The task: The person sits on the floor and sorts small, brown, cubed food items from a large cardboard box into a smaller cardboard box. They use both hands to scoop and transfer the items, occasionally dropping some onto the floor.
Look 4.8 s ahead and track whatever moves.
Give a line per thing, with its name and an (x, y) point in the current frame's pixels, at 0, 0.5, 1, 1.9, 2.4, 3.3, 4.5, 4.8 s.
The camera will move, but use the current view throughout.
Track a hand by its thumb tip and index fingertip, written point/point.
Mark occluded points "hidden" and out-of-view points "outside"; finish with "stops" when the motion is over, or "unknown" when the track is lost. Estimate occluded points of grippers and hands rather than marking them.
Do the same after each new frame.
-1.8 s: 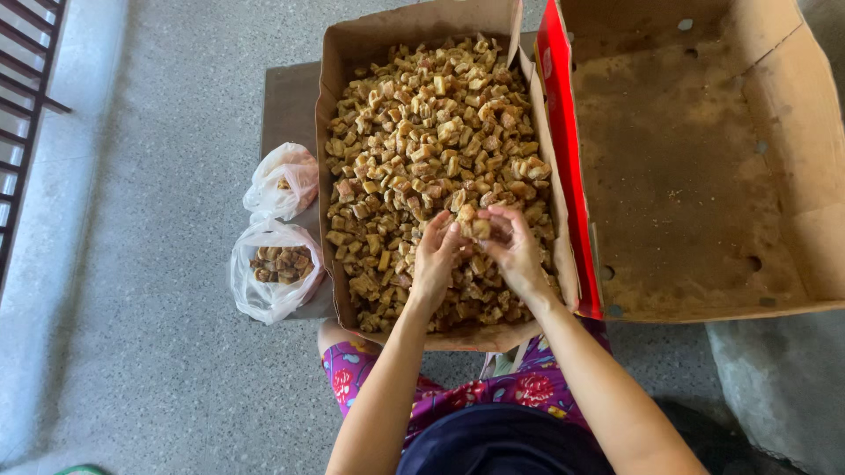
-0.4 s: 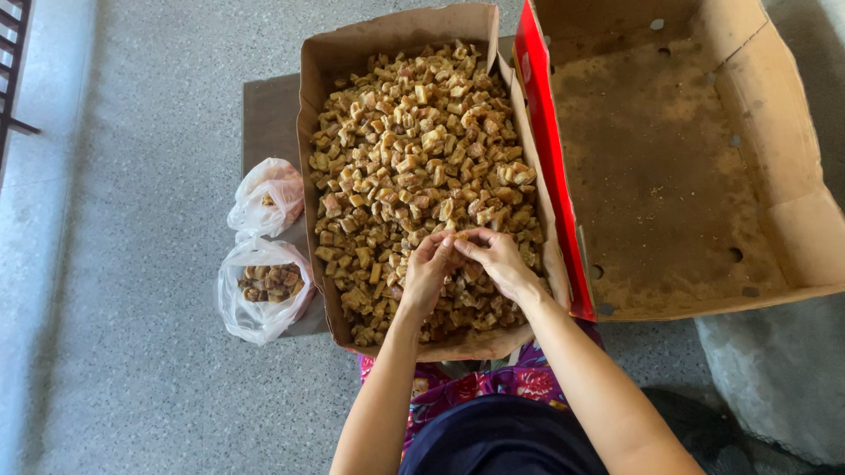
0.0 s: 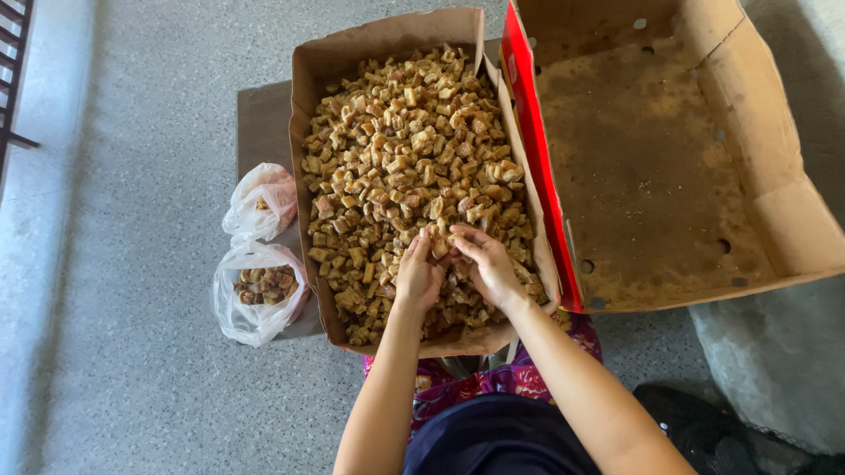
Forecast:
handful of brown food cubes: (445, 245) (456, 250) (455, 253) (500, 248) (508, 265) (470, 250) stops
left hand: (420, 235)/(435, 229) (445, 241)/(451, 236) (438, 255)/(438, 238) (367, 250)/(366, 237) (437, 241)/(426, 220) (460, 244)/(460, 229) (442, 239)/(437, 230) (455, 248)/(451, 234)
right hand: (458, 241)/(450, 230) (473, 232)/(460, 230) (465, 236)/(458, 231) (501, 230)/(499, 225) (508, 241)/(501, 242) (484, 221)/(453, 226) (472, 236)/(464, 229) (476, 245)/(473, 230)

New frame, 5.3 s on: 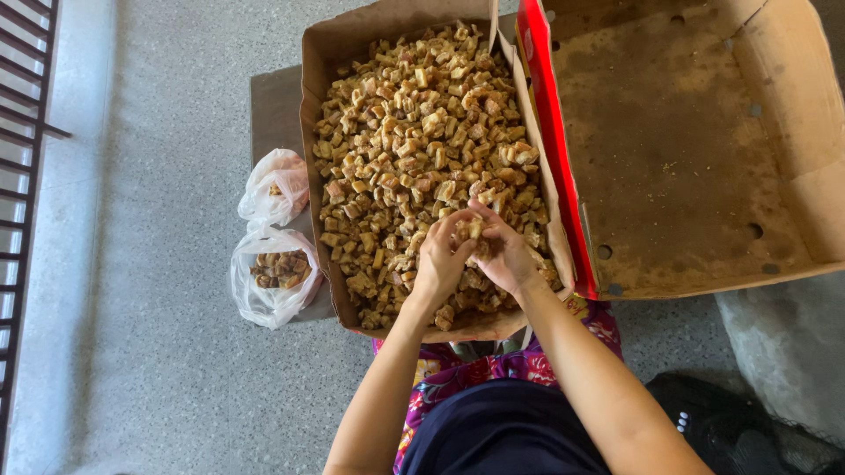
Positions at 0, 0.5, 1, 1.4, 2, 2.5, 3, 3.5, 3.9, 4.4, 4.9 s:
handful of brown food cubes: (478, 235) (483, 239) (486, 237) (497, 230) (524, 237) (501, 233) (495, 226) (484, 232) (482, 235) (487, 233) (489, 229)
left hand: (472, 243)/(467, 213) (492, 247)/(481, 222) (285, 269)/(263, 257) (359, 236)/(353, 220) (453, 251)/(458, 223) (454, 218)/(452, 204) (474, 202)/(475, 195) (463, 210)/(468, 207) (465, 220)/(460, 208) (463, 217)/(465, 214) (472, 213)/(480, 200)
right hand: (483, 227)/(469, 202) (499, 213)/(465, 214) (499, 211)/(483, 210) (517, 205)/(499, 202) (545, 206)/(528, 201) (525, 205)/(500, 197) (524, 200)/(486, 194) (496, 208)/(470, 208) (492, 212)/(472, 215) (502, 209)/(480, 202) (516, 209)/(482, 207)

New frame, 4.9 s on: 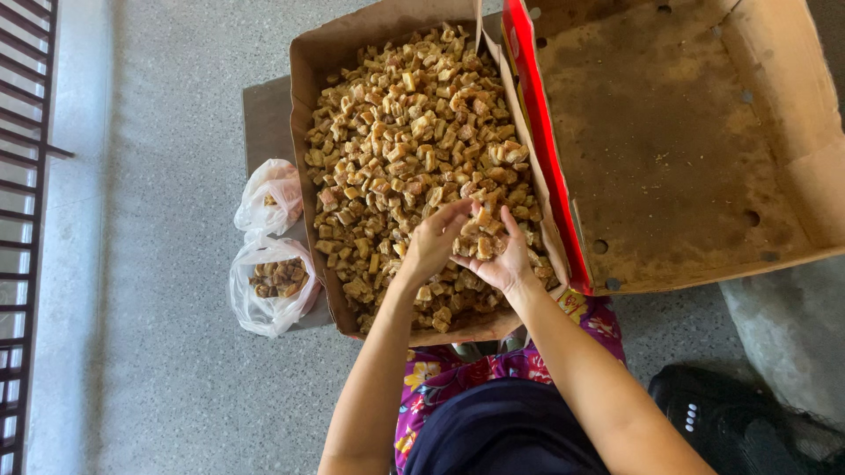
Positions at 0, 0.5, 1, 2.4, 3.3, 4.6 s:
handful of brown food cubes: (481, 231) (478, 235) (478, 240) (658, 185) stops
handful of brown food cubes: hidden hidden hidden hidden (522, 211) (470, 215)
left hand: (461, 216)/(469, 202) (444, 240)/(448, 226) (427, 236)/(428, 217) (407, 236)/(420, 229) (440, 220)/(435, 206) (448, 236)/(444, 225)
right hand: (507, 209)/(472, 208) (497, 215)/(475, 205) (497, 213)/(474, 207) (478, 219)/(478, 192) (536, 207)/(534, 205) (473, 229)/(458, 228)

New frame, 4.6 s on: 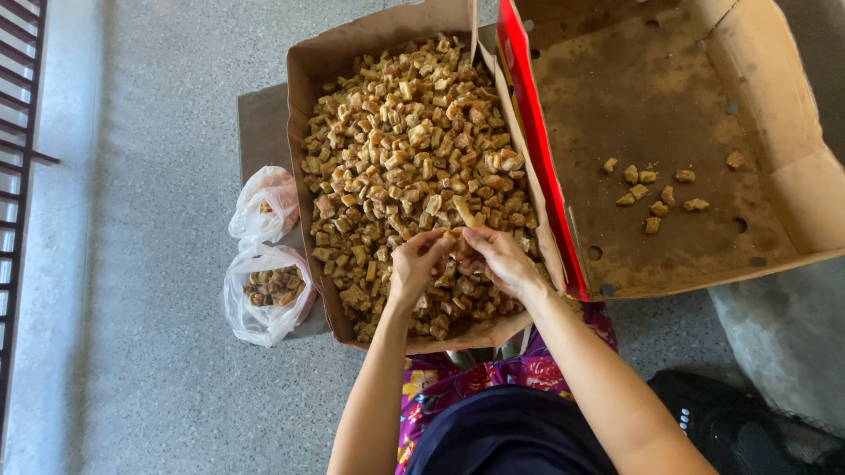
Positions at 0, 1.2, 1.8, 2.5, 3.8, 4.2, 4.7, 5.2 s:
handful of brown food cubes: (467, 222) (473, 229) (494, 248) (467, 254) (486, 250) (456, 254) (449, 253) (460, 256)
reddish-brown food chunk: hidden hidden hidden (369, 247) (318, 311) stops
left hand: (446, 242)/(441, 231) (453, 261)/(450, 243) (475, 220)/(468, 216) (385, 262)/(378, 245) (426, 271)/(410, 239) (407, 247)/(408, 223) (429, 233)/(423, 224) (443, 243)/(437, 235)
right hand: (471, 235)/(455, 235) (482, 230)/(470, 237) (508, 226)/(491, 234) (469, 223)/(457, 231) (501, 217)/(485, 228) (483, 220)/(459, 223) (460, 235)/(448, 230) (464, 238)/(458, 231)

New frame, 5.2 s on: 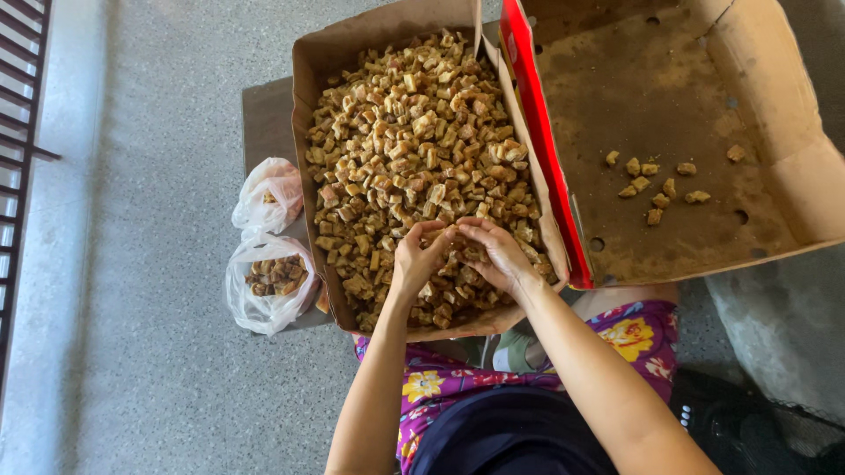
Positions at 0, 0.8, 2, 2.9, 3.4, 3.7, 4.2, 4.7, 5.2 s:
handful of brown food cubes: (465, 247) (466, 242) (460, 243) (467, 239) (470, 238) (468, 244) (470, 236) (511, 228) (627, 169)
left hand: (449, 233)/(441, 226) (453, 228)/(450, 222) (429, 227)/(445, 233) (442, 232)/(441, 229) (443, 255)/(436, 243) (470, 252)/(467, 240) (481, 254)/(482, 235) (419, 224)/(411, 207) (450, 230)/(429, 204)
right hand: (469, 228)/(463, 222) (464, 231)/(464, 223) (468, 231)/(454, 227) (484, 220)/(465, 217) (486, 224)/(469, 219) (472, 226)/(450, 229) (482, 227)/(456, 229) (517, 201)/(508, 212) (674, 120)/(684, 114)

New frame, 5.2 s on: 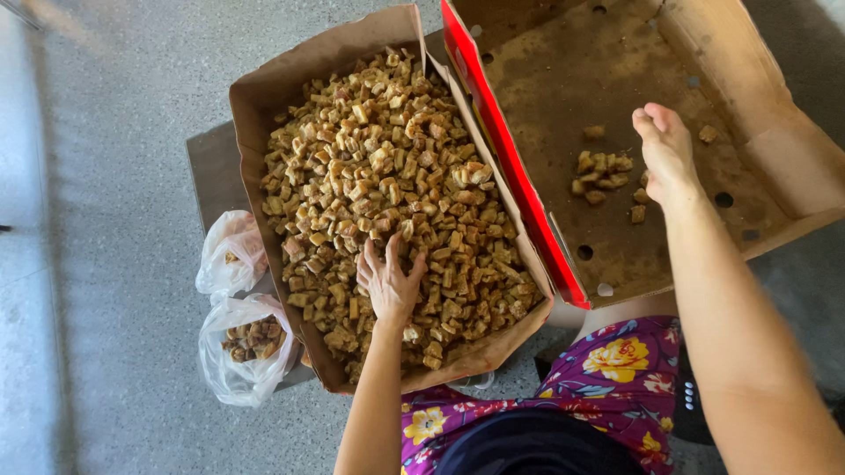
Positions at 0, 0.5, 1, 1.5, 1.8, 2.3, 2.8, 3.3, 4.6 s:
large clump of stuck food cubes: (471, 174) (460, 170) (455, 213) (430, 258) (421, 274) (409, 272) (414, 275) (407, 274) (442, 273)
left hand: (422, 257)/(395, 233) (419, 257)/(394, 235) (414, 252)/(394, 239) (432, 275)/(413, 244) (421, 289)/(409, 255) (403, 280)/(402, 267) (394, 277)/(405, 265) (409, 279)/(405, 272) (437, 282)/(439, 250)
right hand: (631, 116)/(640, 107) (480, 182)/(452, 156) (456, 216)/(448, 201) (444, 276)/(433, 245) (429, 285)/(424, 262) (432, 269)/(428, 262) (447, 257)/(431, 261) (424, 279)/(422, 271) (445, 252)/(420, 261)

